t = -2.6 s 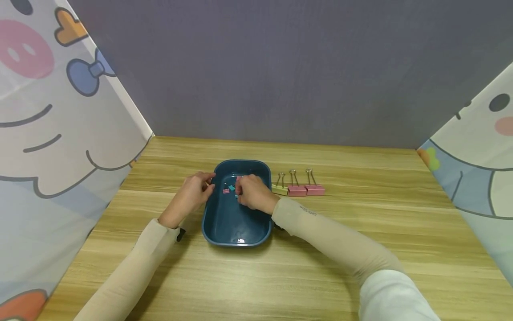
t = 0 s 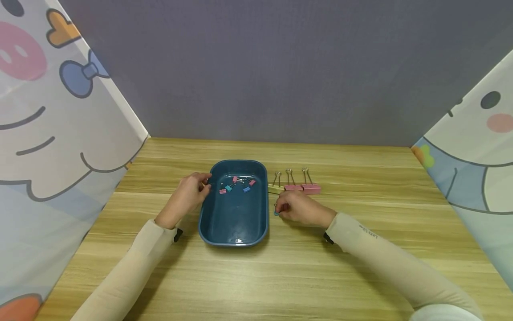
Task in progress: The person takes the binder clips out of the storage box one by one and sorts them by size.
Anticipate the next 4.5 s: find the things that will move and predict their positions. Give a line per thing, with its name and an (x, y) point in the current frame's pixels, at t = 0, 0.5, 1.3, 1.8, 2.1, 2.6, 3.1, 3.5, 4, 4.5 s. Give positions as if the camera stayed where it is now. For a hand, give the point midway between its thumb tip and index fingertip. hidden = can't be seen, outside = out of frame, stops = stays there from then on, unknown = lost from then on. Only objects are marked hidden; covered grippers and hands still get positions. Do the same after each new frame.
dark blue plastic storage box: (235, 203) (230, 203) (217, 202) stops
small blue binder clip: (247, 189) (247, 189) (247, 189) (247, 189) (247, 189) (247, 189) (247, 189) (247, 189) (247, 189) (219, 187)
left hand: (207, 183) (202, 182) (189, 182) stops
right hand: (279, 218) (279, 219) (283, 214) (279, 199) (264, 191) (239, 185) (232, 182) (229, 183) (228, 187) (230, 190)

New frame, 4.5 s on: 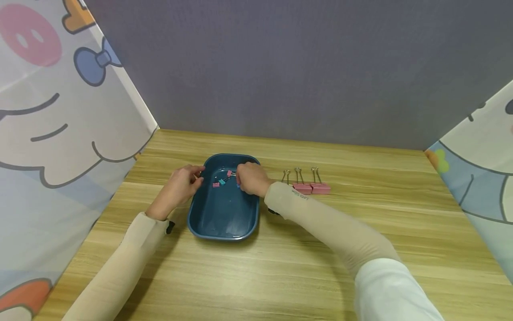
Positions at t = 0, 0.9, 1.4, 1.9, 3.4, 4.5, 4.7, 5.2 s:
small blue binder clip: (239, 185) (237, 183) (243, 180) (258, 183) (297, 212) (292, 212) stops
right hand: (239, 187) (234, 186) (240, 181) (256, 187) (298, 215) (293, 213) (290, 207) (270, 189)

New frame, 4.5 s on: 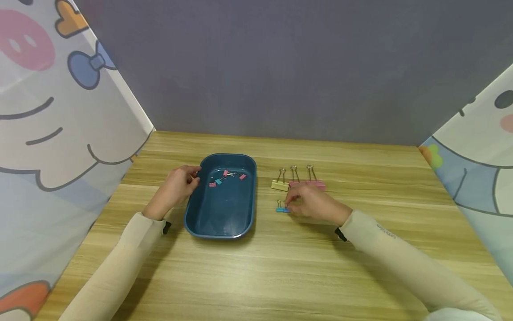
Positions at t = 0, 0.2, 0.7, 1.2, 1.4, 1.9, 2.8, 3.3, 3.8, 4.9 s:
right hand: (288, 211) (285, 204) (265, 188) (250, 181) (245, 181) (236, 181) (236, 178) (238, 178) (240, 178) (232, 185)

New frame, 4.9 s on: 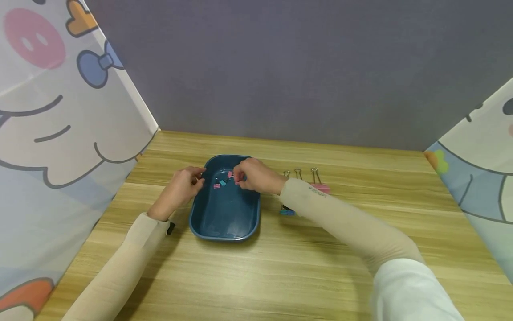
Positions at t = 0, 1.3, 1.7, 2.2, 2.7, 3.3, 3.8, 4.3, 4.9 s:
small pink binder clip: (237, 179) (281, 186) (297, 201) (300, 212) (299, 212) (299, 212) (299, 212) (299, 212) hidden
right hand: (236, 187) (283, 192) (299, 207) (301, 219) (299, 218) (289, 199) (268, 190) (250, 185) (232, 184)

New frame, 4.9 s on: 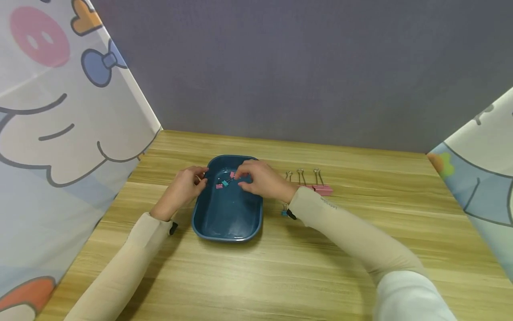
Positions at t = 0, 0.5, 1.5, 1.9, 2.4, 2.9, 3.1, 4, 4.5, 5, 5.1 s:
small teal binder clip: (225, 184) (225, 184) (225, 184) (225, 188) (228, 190) (231, 192) (231, 192) (239, 187) (258, 184) (280, 191) (284, 191)
right hand: (235, 184) (228, 178) (220, 186) (221, 190) (224, 194) (228, 195) (228, 195) (239, 189) (258, 188) (282, 196) (286, 196)

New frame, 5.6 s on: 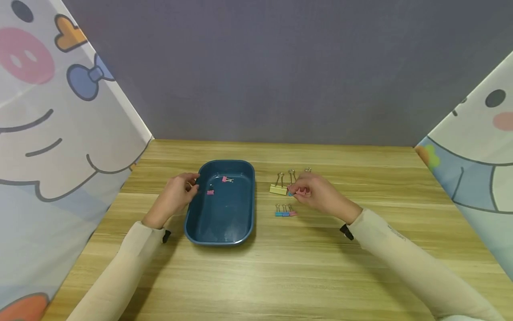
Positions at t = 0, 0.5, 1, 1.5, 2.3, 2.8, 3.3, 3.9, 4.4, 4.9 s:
small teal binder clip: (290, 193) (300, 212) (299, 213) (298, 213) (296, 213) (296, 213) (296, 213) hidden hidden hidden
right hand: (294, 199) (303, 216) (300, 218) (299, 215) (279, 200) (261, 194) (244, 190) (229, 190) (215, 191) (209, 192)

